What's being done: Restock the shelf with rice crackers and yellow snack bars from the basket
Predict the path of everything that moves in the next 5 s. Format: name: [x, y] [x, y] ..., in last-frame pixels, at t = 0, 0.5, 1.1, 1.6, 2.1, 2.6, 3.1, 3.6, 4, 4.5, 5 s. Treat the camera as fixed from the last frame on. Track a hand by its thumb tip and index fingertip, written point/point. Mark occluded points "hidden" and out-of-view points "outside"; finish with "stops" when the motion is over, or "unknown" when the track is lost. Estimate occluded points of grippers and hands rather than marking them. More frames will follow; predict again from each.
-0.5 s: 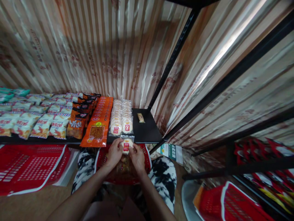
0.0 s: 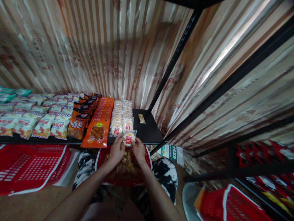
white rice cracker packet with red label: [129, 138] [129, 133] [128, 131] stops
left hand: [122, 145]/[126, 140] [120, 145]/[125, 140] [120, 145]/[124, 140] [120, 146]/[123, 141] [121, 140]/[122, 133] [124, 134]/[123, 126] stops
right hand: [133, 140]/[133, 139] [133, 136]/[133, 134] [130, 134]/[133, 132] [130, 133]/[133, 132] [131, 133]/[133, 132] [131, 133]/[133, 132] [131, 134]/[133, 130] [130, 133]/[133, 129] [131, 135]/[134, 129] [129, 135]/[131, 128] [129, 135]/[131, 129]

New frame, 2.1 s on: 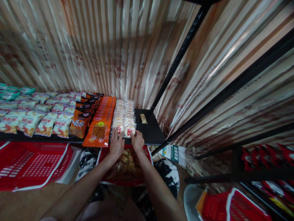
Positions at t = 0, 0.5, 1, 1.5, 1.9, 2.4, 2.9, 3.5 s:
left hand: [123, 140]/[124, 133] [126, 134]/[124, 126] [125, 134]/[124, 126] [125, 134]/[124, 126] [125, 134]/[124, 127] [125, 134]/[123, 126] [125, 134]/[123, 126] [123, 148]/[124, 139]
right hand: [132, 133]/[135, 132] [132, 133]/[134, 132] [132, 134]/[135, 130] [132, 133]/[135, 129] [133, 135]/[135, 129] [131, 135]/[132, 128] [130, 135]/[132, 129] [133, 140]/[132, 138]

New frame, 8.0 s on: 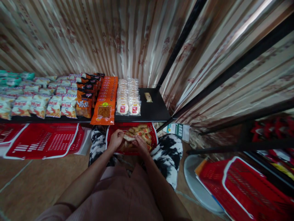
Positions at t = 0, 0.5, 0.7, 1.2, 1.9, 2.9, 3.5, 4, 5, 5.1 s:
white rice cracker packet with red label: [129, 138] [130, 138] [130, 138] [129, 139] [131, 125] [123, 114] [123, 112] stops
left hand: [122, 134]/[124, 134] [123, 135]/[125, 134] [123, 134]/[125, 133] [124, 134]/[126, 133] [125, 133]/[129, 132] [126, 127]/[128, 119] [126, 126]/[127, 117] stops
right hand: [135, 136]/[134, 136] [135, 138]/[136, 134] [135, 140]/[136, 132] [132, 139]/[131, 135] [133, 126]/[135, 123] [127, 113]/[129, 111] [133, 112]/[135, 106] [129, 115]/[135, 105] stops

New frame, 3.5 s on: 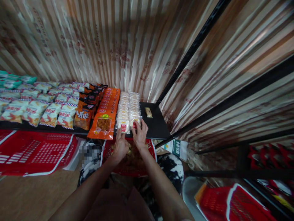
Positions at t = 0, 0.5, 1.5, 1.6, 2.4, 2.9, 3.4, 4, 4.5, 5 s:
left hand: [125, 141]/[127, 132] [125, 139]/[127, 131] [124, 140]/[128, 133] [124, 140]/[128, 133] [124, 142]/[128, 133] [124, 150]/[129, 146] [115, 164]/[115, 165] unknown
right hand: [134, 128]/[135, 122] [129, 129]/[136, 120] [129, 129]/[136, 121] [129, 129]/[136, 121] [133, 130]/[136, 123] [135, 141]/[135, 135] [125, 163]/[123, 164] [125, 164]/[122, 164] [125, 163]/[122, 163] [126, 155]/[123, 154]

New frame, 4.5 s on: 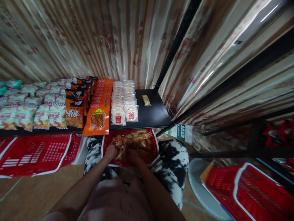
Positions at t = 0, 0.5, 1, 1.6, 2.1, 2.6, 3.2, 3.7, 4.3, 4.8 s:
white rice cracker packet with red label: hidden [118, 144] [126, 145] [127, 140] [133, 129] [132, 122] [132, 117] [132, 117] [132, 116] [131, 113]
left hand: [114, 148]/[115, 149] [114, 145]/[116, 146] [119, 149]/[120, 147] [120, 144]/[122, 140] [125, 135]/[127, 130] [126, 132]/[129, 126] [123, 128]/[122, 117] [130, 120]/[122, 109] [129, 120]/[127, 110] [128, 119]/[127, 110]
right hand: [126, 154]/[124, 154] [126, 147]/[124, 146] [131, 146]/[128, 145] [133, 142]/[133, 140] [137, 132]/[139, 126] [137, 124]/[139, 117] [138, 120]/[139, 115] [137, 120]/[138, 115] [137, 119]/[140, 113] [135, 112]/[138, 106]

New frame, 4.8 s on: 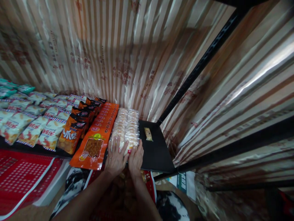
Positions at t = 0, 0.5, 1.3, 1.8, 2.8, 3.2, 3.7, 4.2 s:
left hand: [126, 154]/[128, 142] [125, 154]/[125, 141] [121, 160]/[121, 149] [124, 152]/[122, 141] [125, 152]/[124, 141] [122, 154]/[123, 143] [119, 165]/[120, 153] [119, 165]/[120, 153]
right hand: [135, 147]/[140, 140] [135, 147]/[142, 141] [135, 146]/[141, 140] [135, 146]/[141, 140] [130, 152]/[141, 143] stops

